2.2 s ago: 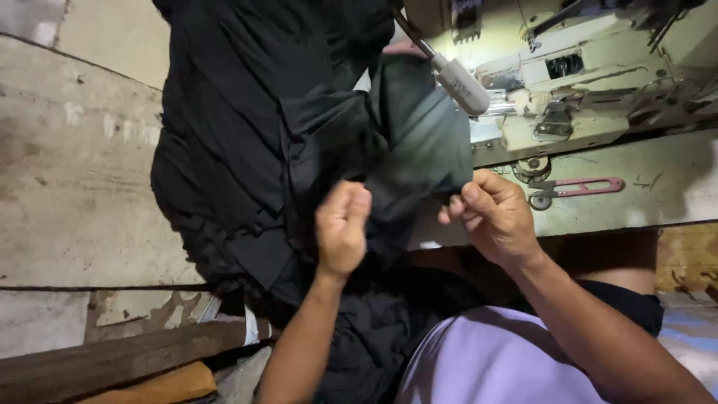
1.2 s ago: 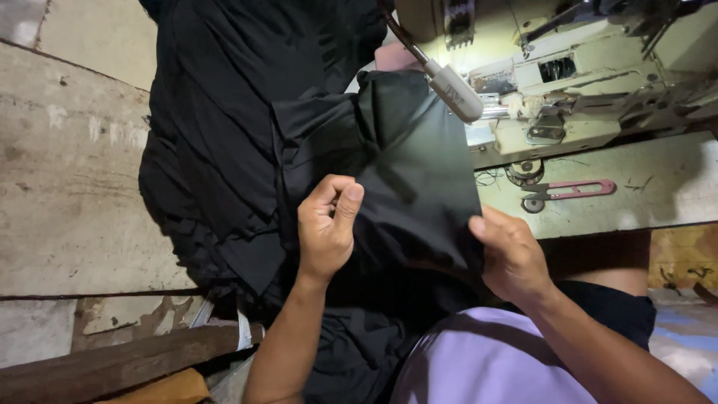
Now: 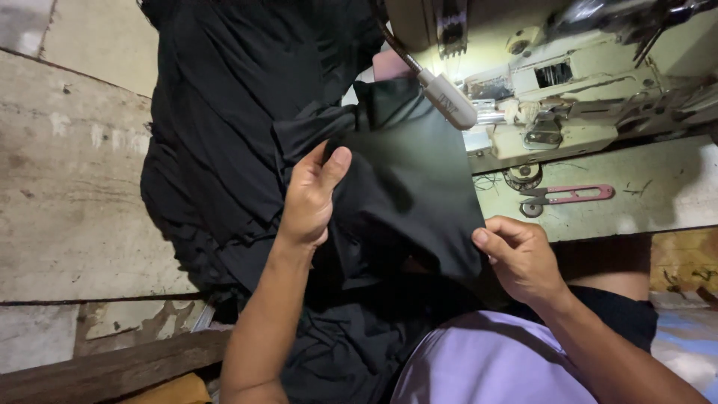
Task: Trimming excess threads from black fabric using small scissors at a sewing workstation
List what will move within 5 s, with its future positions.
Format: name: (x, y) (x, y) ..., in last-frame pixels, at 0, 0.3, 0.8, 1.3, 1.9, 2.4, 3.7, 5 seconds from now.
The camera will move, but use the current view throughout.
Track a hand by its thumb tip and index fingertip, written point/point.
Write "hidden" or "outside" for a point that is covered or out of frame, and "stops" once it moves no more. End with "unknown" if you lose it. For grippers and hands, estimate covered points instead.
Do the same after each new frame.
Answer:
black fabric garment: (381, 191) (388, 184) (368, 193) (377, 190) (365, 189) (367, 191) (378, 200) (376, 169)
left hand: (345, 142)/(354, 147) (383, 204)/(359, 157) (306, 153)/(300, 137) (351, 199)/(356, 191) (325, 84)/(319, 93) (331, 87)/(324, 96) (431, 162)/(433, 160) (443, 201)/(410, 177)
right hand: (481, 231)/(476, 239) (474, 189)/(475, 204) (471, 204)/(457, 216) (469, 169)/(471, 178) (470, 181)/(467, 188) (482, 211)/(473, 198) (474, 185)/(469, 157) (482, 196)/(468, 195)

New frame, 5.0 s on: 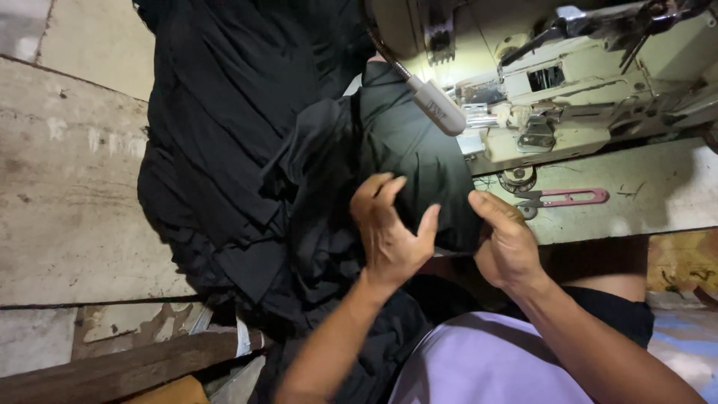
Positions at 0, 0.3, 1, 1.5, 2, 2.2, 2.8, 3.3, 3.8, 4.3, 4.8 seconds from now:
black fabric garment: (370, 174) (369, 180) (363, 194) (367, 205) (369, 185) (373, 180) (342, 198) (362, 189) (359, 191) (358, 192) (359, 183)
left hand: (437, 207)/(403, 183) (374, 197)/(369, 186) (434, 183)/(447, 161) (411, 133)/(426, 115) (377, 96)/(384, 72) (393, 221)/(368, 184) (165, 75)/(178, 70) (346, 191)/(345, 179) (326, 155)/(333, 151) (335, 152)/(336, 150) (330, 133)/(334, 129)
right hand: (477, 200)/(463, 199) (480, 203)/(463, 201) (489, 244)/(474, 244) (481, 218)/(471, 232) (454, 175)/(461, 201) (467, 177)/(453, 182) (456, 217)/(443, 221) (475, 222)/(464, 216) (479, 208)/(471, 213) (469, 216)/(457, 200) (479, 223)/(484, 247)

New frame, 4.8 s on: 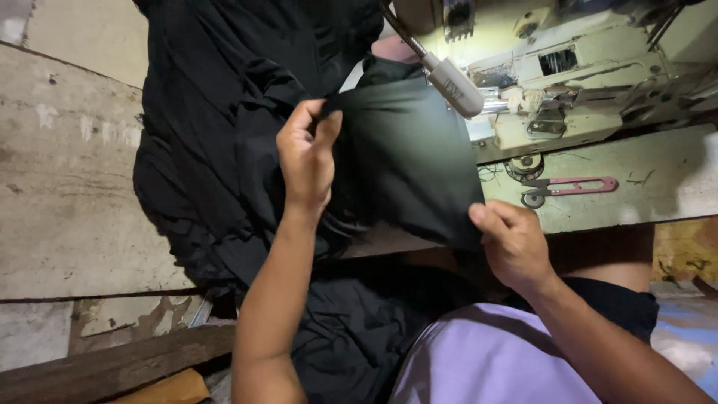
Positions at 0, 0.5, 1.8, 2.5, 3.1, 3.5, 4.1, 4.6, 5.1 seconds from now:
black fabric garment: (365, 168) (367, 147) (362, 167) (363, 168) (357, 174) (357, 179) (361, 181) stops
left hand: (335, 115)/(339, 111) (400, 180)/(366, 156) (304, 109)/(320, 117) (339, 169)/(345, 168) (386, 179)/(417, 165) (419, 146)/(427, 140) (410, 143)/(430, 137) (390, 132)/(430, 124) (428, 155)/(441, 136)
right hand: (487, 209)/(492, 234) (476, 177)/(468, 175) (490, 206)/(485, 225) (484, 180)/(477, 183) (455, 176)/(452, 146) (469, 182)/(471, 181) (479, 180)/(484, 140) (473, 190)/(466, 180) (449, 213)/(449, 149)

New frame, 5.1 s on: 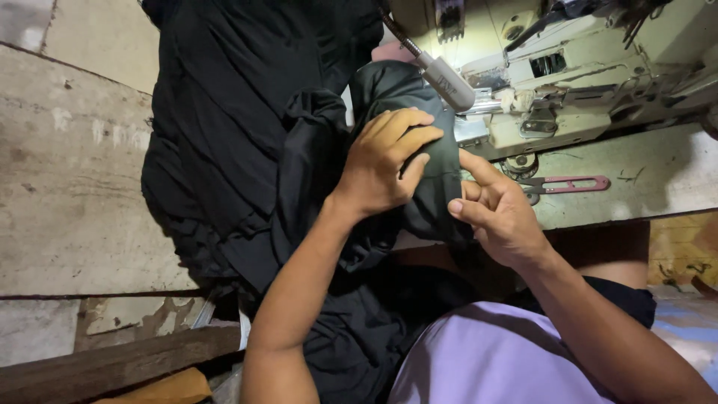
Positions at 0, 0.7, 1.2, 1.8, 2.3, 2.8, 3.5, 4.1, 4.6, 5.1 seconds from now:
left hand: (426, 153)/(438, 134) (429, 141)/(427, 145) (405, 128)/(440, 124) (408, 142)/(446, 136) (445, 200)/(440, 170) (377, 116)/(377, 122) (358, 108)/(358, 100) (376, 128)/(384, 123) (441, 201)/(446, 203) (418, 132)/(425, 116)
right hand: (446, 206)/(446, 145) (453, 179)/(457, 146) (476, 198)/(469, 169) (468, 201)/(462, 152) (461, 199)/(452, 163) (445, 123)/(486, 143) (455, 102)/(484, 129) (444, 125)/(445, 125) (465, 155)/(465, 154) (455, 165)/(447, 161)

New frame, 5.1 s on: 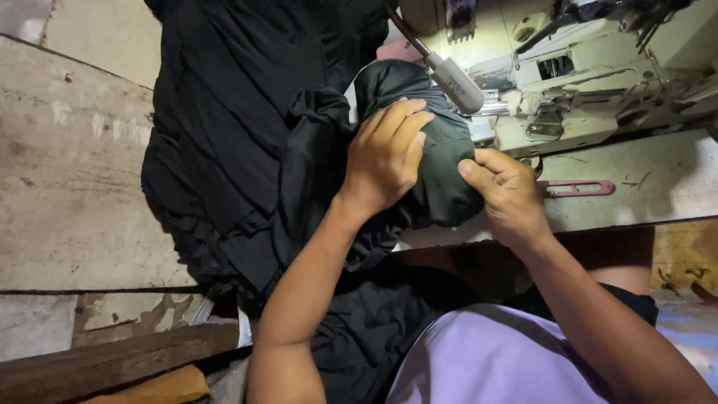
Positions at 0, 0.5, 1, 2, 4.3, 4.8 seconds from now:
black fabric garment: (370, 174) (371, 174) (373, 174) (378, 173) (394, 180) (395, 178)
left hand: (425, 130)/(432, 114) (404, 149)/(435, 133) (429, 130)/(444, 128) (420, 142)/(461, 134) (434, 81)/(430, 59) (433, 83)/(429, 68)
right hand: (461, 165)/(453, 160) (445, 197)/(442, 157) (468, 162)/(458, 162) (468, 193)/(463, 146) unknown

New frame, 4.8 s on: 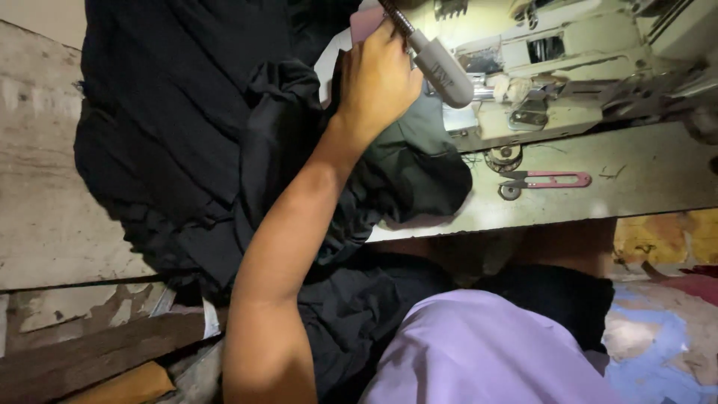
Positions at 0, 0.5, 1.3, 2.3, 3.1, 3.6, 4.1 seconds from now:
black fabric garment: (370, 163) (347, 171) (341, 187) (327, 193) (361, 181) (364, 182) (340, 230)
pink thread snips: (546, 178) (546, 178) (484, 127) (480, 165) (531, 126) (558, 118) (553, 123)
left hand: (414, 56)/(410, 39) (337, 77)/(341, 79) (368, 126)/(328, 154) (345, 129)/(325, 121) (382, 99)/(382, 79) (363, 103)/(362, 94) (353, 209)/(362, 213)

